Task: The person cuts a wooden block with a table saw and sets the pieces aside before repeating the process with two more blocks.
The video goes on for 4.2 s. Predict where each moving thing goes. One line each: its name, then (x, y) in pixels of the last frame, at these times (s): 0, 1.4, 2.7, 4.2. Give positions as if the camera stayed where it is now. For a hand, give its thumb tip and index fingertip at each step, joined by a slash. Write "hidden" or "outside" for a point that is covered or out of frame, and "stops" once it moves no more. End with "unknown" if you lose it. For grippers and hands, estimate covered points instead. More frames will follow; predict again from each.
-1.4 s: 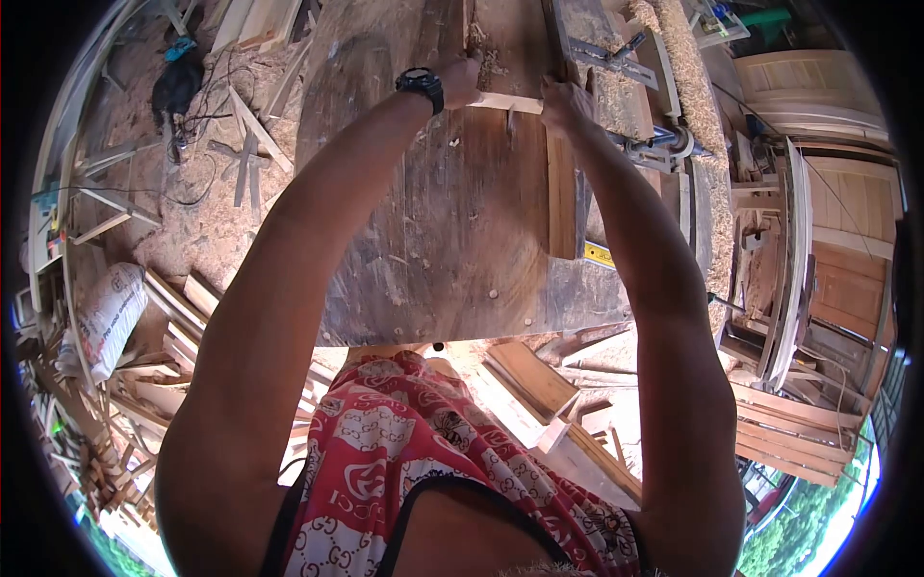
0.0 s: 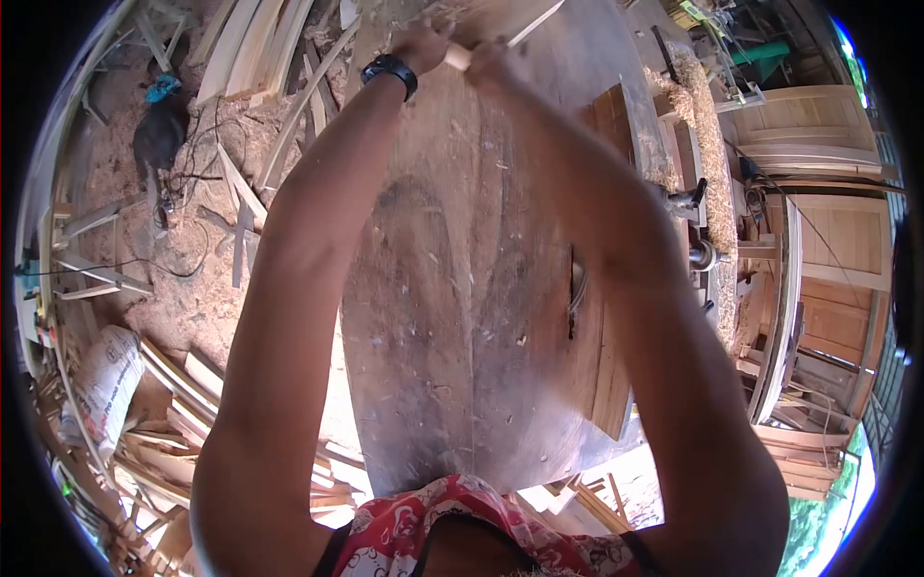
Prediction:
thick wooden block with a rough brown face: (491, 26) (366, 389) outside (568, 463)
left hand: (452, 27)/(425, 8) (335, 438)/(316, 398) (456, 571)/(441, 572) (534, 465)/(522, 443)
right hand: (474, 63)/(476, 52) (421, 490)/(427, 459) outside (575, 500)/(598, 473)

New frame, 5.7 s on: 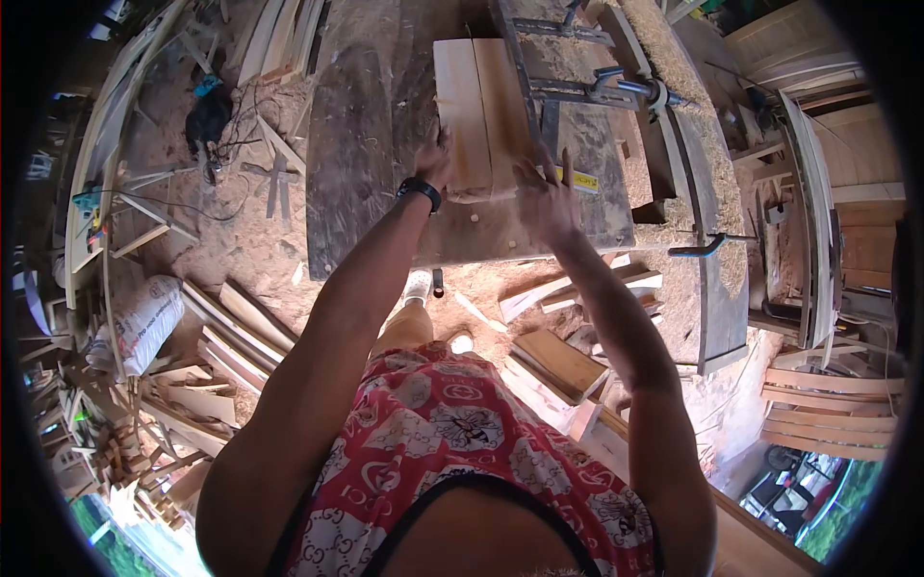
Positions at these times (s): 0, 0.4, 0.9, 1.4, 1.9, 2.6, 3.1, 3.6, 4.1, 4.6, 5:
thick wooden block with a rough brown face: (481, 118) (474, 84) (464, 45) (453, 26) (450, 6) outside outside outside (253, 100) (222, 340) (342, 451)
narrow pale cut wood piece: hidden hidden hidden (484, 27) (478, 0) outside outside outside (317, 60) (289, 267) (292, 392)
left hand: (448, 123)/(438, 109) (446, 91)/(436, 79) (443, 45)/(435, 39) (439, 22)/(436, 17) outside outside outside outside (240, 118)/(247, 113) (225, 346)/(230, 338) (327, 455)/(341, 445)
right hand: (528, 186)/(521, 167) (514, 138)/(512, 126) (508, 76)/(502, 64) (504, 54)/(500, 48) (497, 25)/(491, 16) outside outside outside (301, 105)/(302, 79) (267, 260)/(279, 246) (266, 426)/(266, 402)

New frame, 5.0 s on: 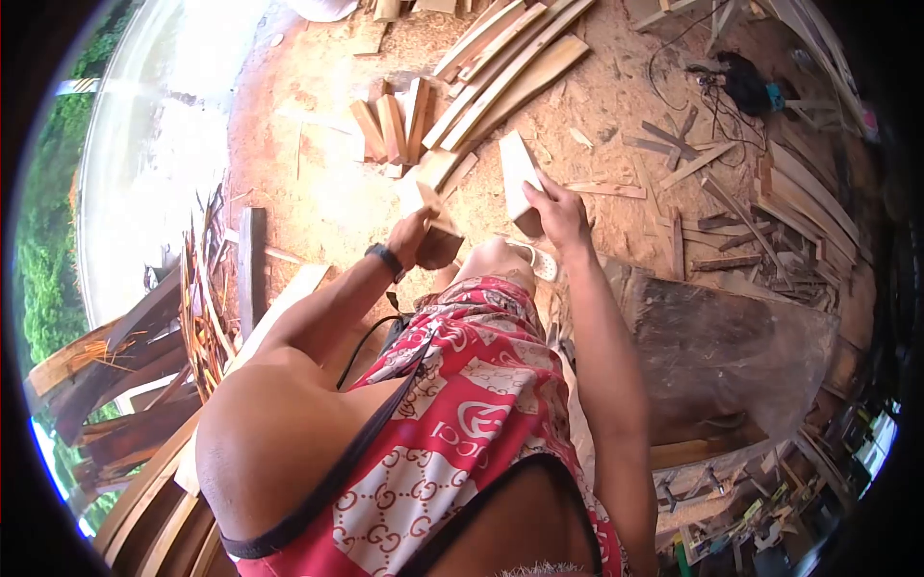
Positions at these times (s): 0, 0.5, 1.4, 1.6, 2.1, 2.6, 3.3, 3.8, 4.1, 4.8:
thick wooden block with a rough brown face: (432, 224) (437, 254) (623, 388) (642, 412) (652, 416) (666, 426) (681, 433) (686, 436) stops
narrow pale cut wood piece: (521, 180) (390, 147) hidden hidden hidden hidden hidden hidden hidden hidden
left hand: (432, 206)/(436, 217) (439, 269)/(449, 258) (703, 337)/(667, 368) (629, 412)/(616, 403) (619, 421)/(614, 404) (658, 417)/(663, 399) (680, 423)/(664, 425) (670, 433)/(673, 411) (675, 432)/(680, 407) (678, 429)/(680, 411)
right hand: (525, 181)/(539, 170) (524, 299)/(544, 280) (534, 411)/(554, 421) (574, 413)/(577, 435) (594, 419)/(610, 451) (636, 438)/(639, 429) (650, 438)/(648, 440) (645, 432)/(638, 442) stops

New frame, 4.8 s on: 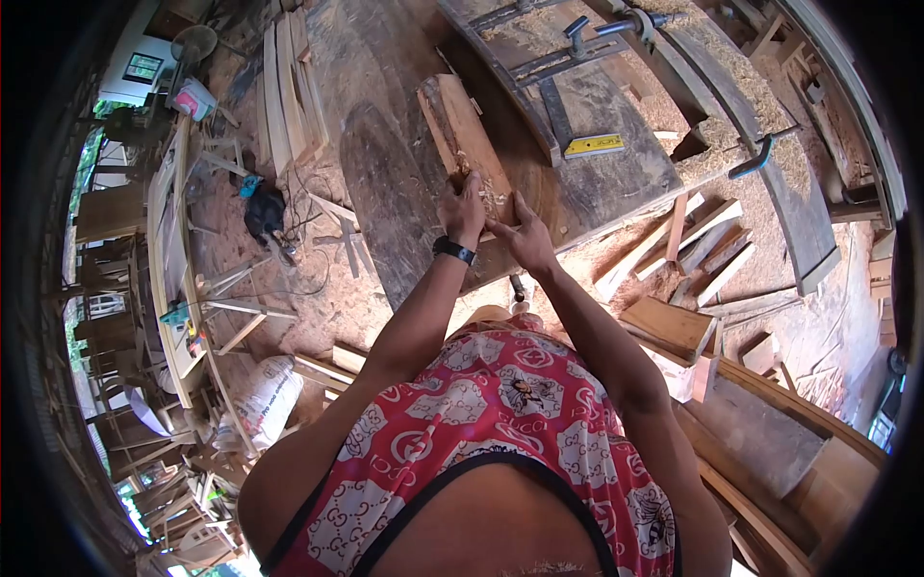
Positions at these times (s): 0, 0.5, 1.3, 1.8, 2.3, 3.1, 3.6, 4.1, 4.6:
thick wooden block with a rough brown face: (465, 147) (464, 141) (465, 142) (463, 136) (463, 130) (452, 111) (431, 130) (445, 220) (477, 195)
left hand: (475, 169)/(466, 175) (472, 162)/(463, 169) (474, 161)/(469, 167) (472, 152)/(464, 165) (467, 136)/(460, 149) (458, 112)/(451, 126) (405, 141)/(424, 134) (420, 252)/(460, 234) (462, 214)/(469, 209)
right hand: (491, 219)/(524, 188) (490, 211)/(521, 183) (489, 209)/(523, 181) (489, 199)/(522, 174) (544, 278)/(564, 245) (614, 351)/(635, 339) (615, 356)/(635, 344) (624, 341)/(642, 317) (625, 355)/(644, 331)

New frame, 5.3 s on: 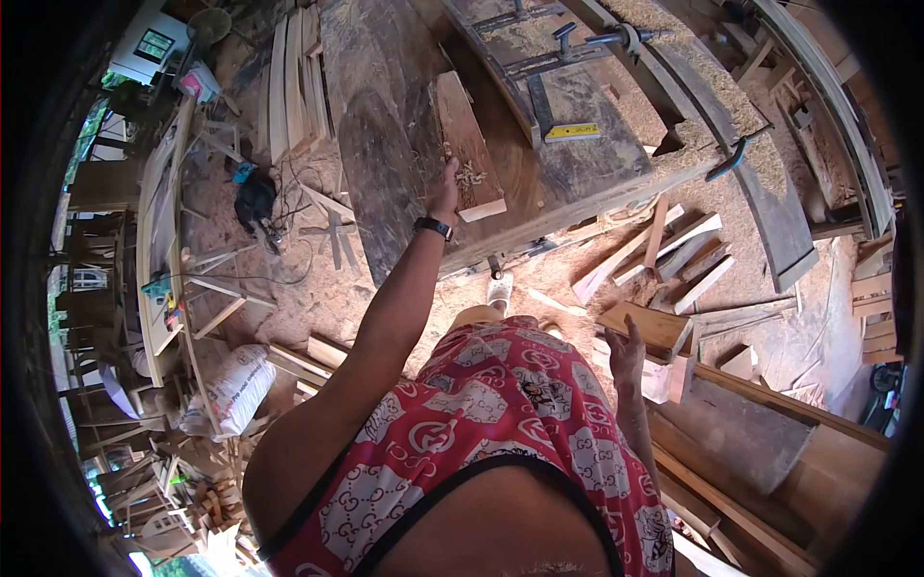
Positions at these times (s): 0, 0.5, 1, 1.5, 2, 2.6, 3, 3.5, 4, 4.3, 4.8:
thick wooden block with a rough brown face: (468, 146) (468, 139) (463, 132) (462, 129) (459, 124) (458, 117) (457, 109) (450, 100) (442, 84) (435, 84) (410, 155)
left hand: (452, 156)/(461, 162) (454, 149)/(454, 155) (452, 143)/(459, 151) (452, 136)/(454, 144) (451, 129)/(454, 140) (451, 123)/(454, 134) (450, 113)/(451, 129) (444, 102)/(440, 122) (438, 83)/(435, 103) (420, 84)/(429, 93) (388, 177)/(410, 162)
right hand: (607, 325)/(628, 311) (614, 319)/(636, 305) (613, 318)/(635, 306) (614, 318)/(635, 307) (615, 317)/(636, 306) (615, 316)/(637, 305) (616, 316)/(636, 307) (614, 322)/(635, 314) (610, 329)/(633, 322) (607, 331)/(630, 324) (598, 311)/(619, 294)

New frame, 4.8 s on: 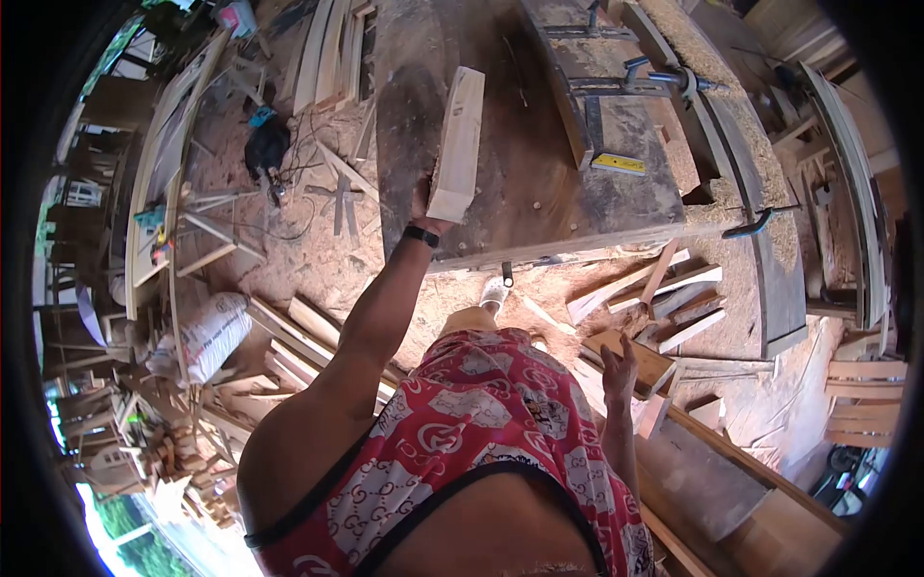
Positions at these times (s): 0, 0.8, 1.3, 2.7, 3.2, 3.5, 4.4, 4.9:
thick wooden block with a rough brown face: (458, 144) (534, 247) (549, 198) (557, 162) (552, 148) (556, 150) (558, 149) (548, 136)
left hand: (429, 161)/(456, 152) (521, 263)/(533, 264) (549, 226)/(540, 208) (553, 180)/(541, 173) (550, 165)/(543, 162) (552, 169)/(540, 156) (552, 169)/(534, 151) (548, 154)/(536, 139)
right hand: (605, 343)/(626, 330) (563, 329)/(576, 296) (566, 288)/(585, 248) (575, 243)/(584, 206) (574, 222)/(582, 193) (574, 222)/(583, 192) (575, 225)/(584, 196) (569, 208)/(578, 179)

